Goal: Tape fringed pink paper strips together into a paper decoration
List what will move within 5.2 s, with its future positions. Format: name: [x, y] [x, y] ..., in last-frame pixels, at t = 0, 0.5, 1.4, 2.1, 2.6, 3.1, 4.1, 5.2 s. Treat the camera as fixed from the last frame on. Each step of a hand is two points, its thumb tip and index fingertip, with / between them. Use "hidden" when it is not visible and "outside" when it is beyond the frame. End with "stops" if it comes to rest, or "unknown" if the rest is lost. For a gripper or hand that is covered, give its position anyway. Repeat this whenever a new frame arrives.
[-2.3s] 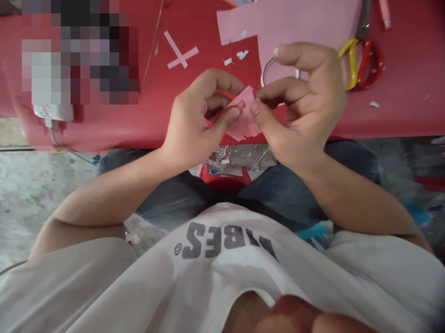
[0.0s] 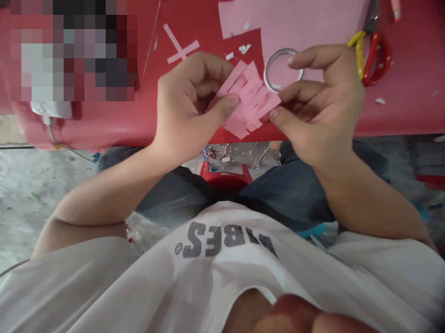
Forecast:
fringed pink paper piece: [247, 99] [247, 105] [247, 100] [247, 107] [247, 104] [244, 94] [250, 90] [249, 90]
left hand: [244, 104]/[240, 85] [251, 110]/[245, 83] [247, 122]/[231, 94] [248, 127]/[240, 74] [250, 121]/[239, 76] [235, 101]/[226, 73] [241, 106]/[247, 57] [235, 92]/[247, 64]
right hand: [258, 121]/[293, 68] [255, 122]/[295, 67] [269, 112]/[298, 66] [259, 114]/[269, 106] [274, 109]/[298, 51] [247, 128]/[283, 67] [253, 119]/[289, 68] [252, 122]/[293, 64]

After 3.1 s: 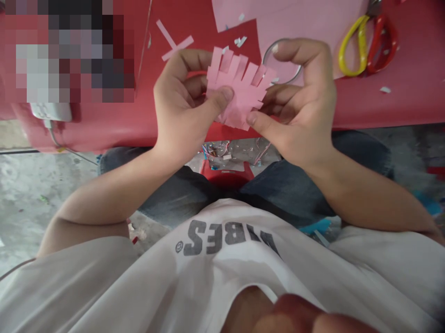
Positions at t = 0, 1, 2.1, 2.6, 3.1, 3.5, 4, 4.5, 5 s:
fringed pink paper piece: [238, 89] [242, 84] [242, 84] [244, 85] [253, 95] [260, 111] [257, 122] [249, 121] [244, 122]
left hand: [229, 97]/[219, 68] [234, 101]/[238, 49] [228, 87]/[239, 57] [234, 90]/[238, 68] [237, 100]/[241, 98] [243, 113]/[245, 118] [240, 115]/[249, 117] [239, 119]/[241, 121] [244, 119]/[236, 124]
right hand: [242, 124]/[277, 58] [247, 113]/[283, 59] [247, 118]/[286, 54] [241, 122]/[286, 54] [300, 108]/[315, 67] [296, 94]/[285, 78] [267, 131]/[261, 106] [257, 129]/[255, 110] [258, 130]/[247, 109]

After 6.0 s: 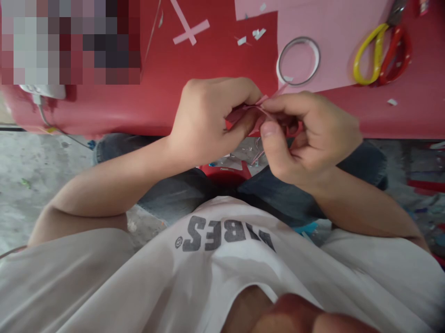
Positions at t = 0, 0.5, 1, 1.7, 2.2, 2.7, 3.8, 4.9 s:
fringed pink paper piece: [261, 109] [263, 105] [265, 101] [261, 117] [260, 120] [260, 120] [266, 125] [263, 118]
left hand: [251, 113]/[253, 118] [259, 111]/[258, 117] [255, 110]/[249, 121] [261, 123]/[234, 136] [259, 120]/[241, 136] [262, 107]/[257, 118] [275, 135]/[266, 113] [262, 103]/[268, 97]
right hand: [267, 125]/[261, 111] [264, 128]/[258, 103] [266, 122]/[260, 105] [268, 130]/[256, 121] [269, 125]/[268, 112] [280, 103]/[282, 108] [277, 105]/[279, 118] [276, 108]/[279, 78]

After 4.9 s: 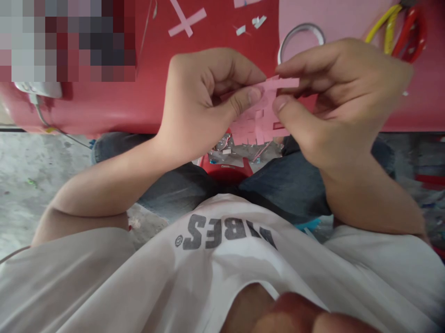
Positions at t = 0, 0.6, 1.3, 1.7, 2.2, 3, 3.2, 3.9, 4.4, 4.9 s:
fringed pink paper piece: [263, 113] [259, 112] [257, 114] [254, 115] [249, 116] [242, 54] [243, 57] [239, 65] [258, 101] [255, 91]
left hand: [261, 97]/[268, 89] [264, 102]/[272, 92] [263, 102]/[268, 92] [261, 96]/[265, 96] [251, 93]/[254, 98] [247, 51]/[240, 19] [255, 76]/[239, 34] [254, 80]/[231, 37] [263, 112]/[262, 66] [266, 107]/[256, 66]
right hand: [276, 101]/[279, 69] [264, 96]/[297, 61] [271, 100]/[298, 69] [258, 101]/[289, 69] [244, 115]/[283, 72] [256, 97]/[262, 112] [256, 100]/[264, 117] [246, 114]/[249, 115] [279, 77]/[276, 88] [283, 74]/[284, 64]

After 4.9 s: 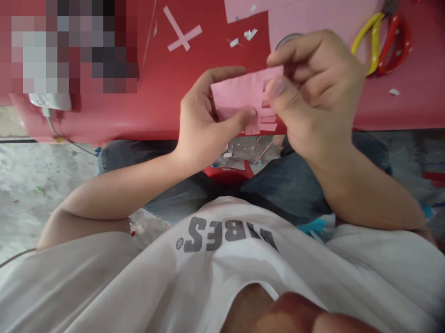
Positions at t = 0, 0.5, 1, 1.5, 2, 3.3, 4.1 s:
fringed pink paper piece: [247, 99] [232, 82] [239, 111] [243, 109] [246, 117] [250, 147] [251, 146]
white tape roll: [292, 52] [292, 52] [292, 52] [292, 52] [293, 58] [283, 75] [279, 71]
left hand: [258, 112]/[247, 76] [243, 91]/[229, 75] [256, 103]/[248, 107] [262, 113]/[257, 110] [264, 122]/[259, 120] [262, 158]/[257, 154] [262, 161]/[258, 156]
right hand: [268, 84]/[270, 75] [243, 104]/[250, 113] [253, 119]/[259, 119] [264, 124]/[265, 112] [279, 79]/[284, 83] [261, 124]/[276, 84] [268, 116]/[269, 81]

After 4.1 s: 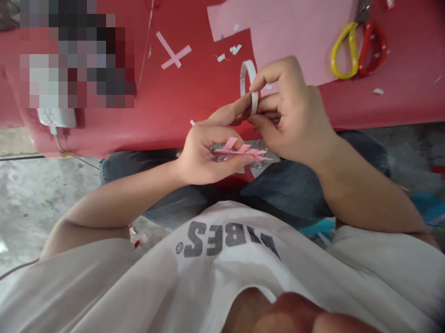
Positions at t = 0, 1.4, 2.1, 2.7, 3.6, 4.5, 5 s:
fringed pink paper piece: [239, 152] [234, 131] [223, 115] [212, 119] [225, 105] [228, 125] [240, 150]
white tape roll: [249, 88] [261, 92] [239, 88] [278, 74] [274, 73] stops
small piece of white tape: hidden hidden hidden [245, 86] hidden hidden [259, 96]
left hand: [250, 165]/[246, 161] [248, 141]/[249, 123] [232, 104]/[238, 109] [217, 109]/[214, 121] [243, 108]/[239, 114] [247, 129]/[249, 138] [256, 157]/[255, 151]
right hand: [254, 123]/[249, 92] [251, 120]/[255, 107] [254, 105]/[275, 121] [270, 82]/[269, 75] [254, 104]/[255, 102] [268, 105]/[275, 92] [259, 114]/[278, 119]

